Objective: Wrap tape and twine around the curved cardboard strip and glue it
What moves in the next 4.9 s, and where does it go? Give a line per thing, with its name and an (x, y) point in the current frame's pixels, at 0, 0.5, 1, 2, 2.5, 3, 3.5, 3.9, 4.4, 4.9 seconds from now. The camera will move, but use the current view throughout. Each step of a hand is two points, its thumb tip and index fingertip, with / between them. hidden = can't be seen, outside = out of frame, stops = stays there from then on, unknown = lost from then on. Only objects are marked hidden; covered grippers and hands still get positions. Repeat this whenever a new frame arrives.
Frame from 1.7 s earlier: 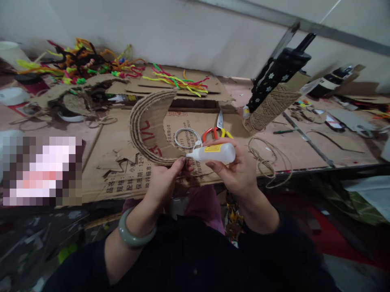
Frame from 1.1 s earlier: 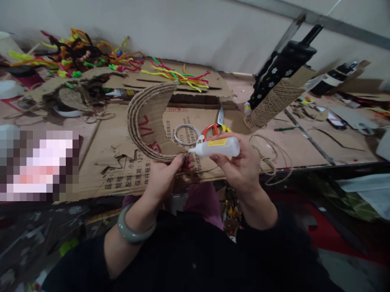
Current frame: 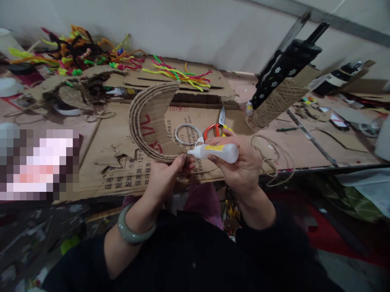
white plastic glue bottle: (216, 152) (215, 149) (215, 150) (216, 150) (215, 147) (216, 146) (218, 144) (218, 145) (218, 147) (218, 148)
right hand: (204, 156)/(211, 149) (202, 155)/(209, 144) (204, 159)/(215, 137) (202, 159)/(213, 141) (203, 160)/(212, 135) (204, 157)/(210, 136) (205, 157)/(213, 135) (205, 156)/(212, 137) (204, 155)/(213, 140) (205, 154)/(212, 142)

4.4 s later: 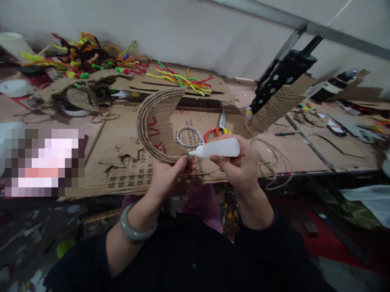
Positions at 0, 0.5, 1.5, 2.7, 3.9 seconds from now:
right hand: (205, 156)/(214, 142) (206, 156)/(213, 144) (208, 151)/(214, 145) (211, 152)/(220, 137) (211, 152)/(218, 143)

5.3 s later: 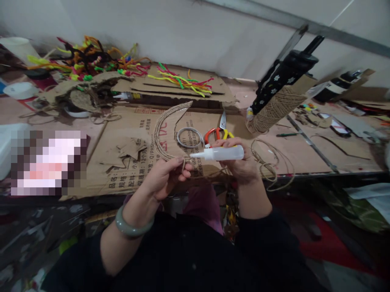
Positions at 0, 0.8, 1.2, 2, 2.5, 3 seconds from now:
layered cardboard crescent: (165, 130) (159, 125) stops
left hand: (187, 158)/(186, 165) (192, 159)/(192, 161) stops
right hand: (223, 161)/(226, 148) (222, 159)/(230, 141) (216, 161)/(224, 144) (213, 161)/(221, 145) (213, 160)/(220, 148) (212, 160)/(218, 153)

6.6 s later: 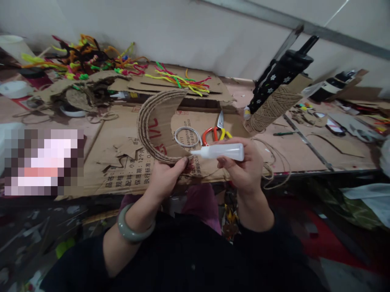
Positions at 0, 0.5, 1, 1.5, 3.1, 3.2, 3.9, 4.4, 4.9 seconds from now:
right hand: (214, 157)/(222, 145) (217, 161)/(225, 145) (214, 161)/(222, 147) (215, 163)/(227, 146) (211, 157)/(217, 149) (212, 156)/(220, 144) (210, 160)/(223, 146) (210, 156)/(221, 139) (208, 160)/(219, 137)

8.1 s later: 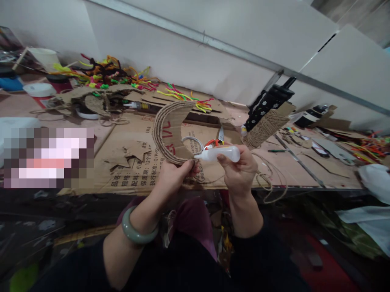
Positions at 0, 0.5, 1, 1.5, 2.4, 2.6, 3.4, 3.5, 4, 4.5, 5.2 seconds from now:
right hand: (216, 154)/(221, 153) (216, 158)/(219, 149) (219, 155)/(222, 146) (214, 161)/(220, 147) (217, 157)/(222, 149) (218, 157)/(221, 151) (218, 157)/(223, 147) (219, 157)/(223, 146) (222, 158)/(226, 147) (218, 160)/(223, 149) (220, 163)/(228, 149)

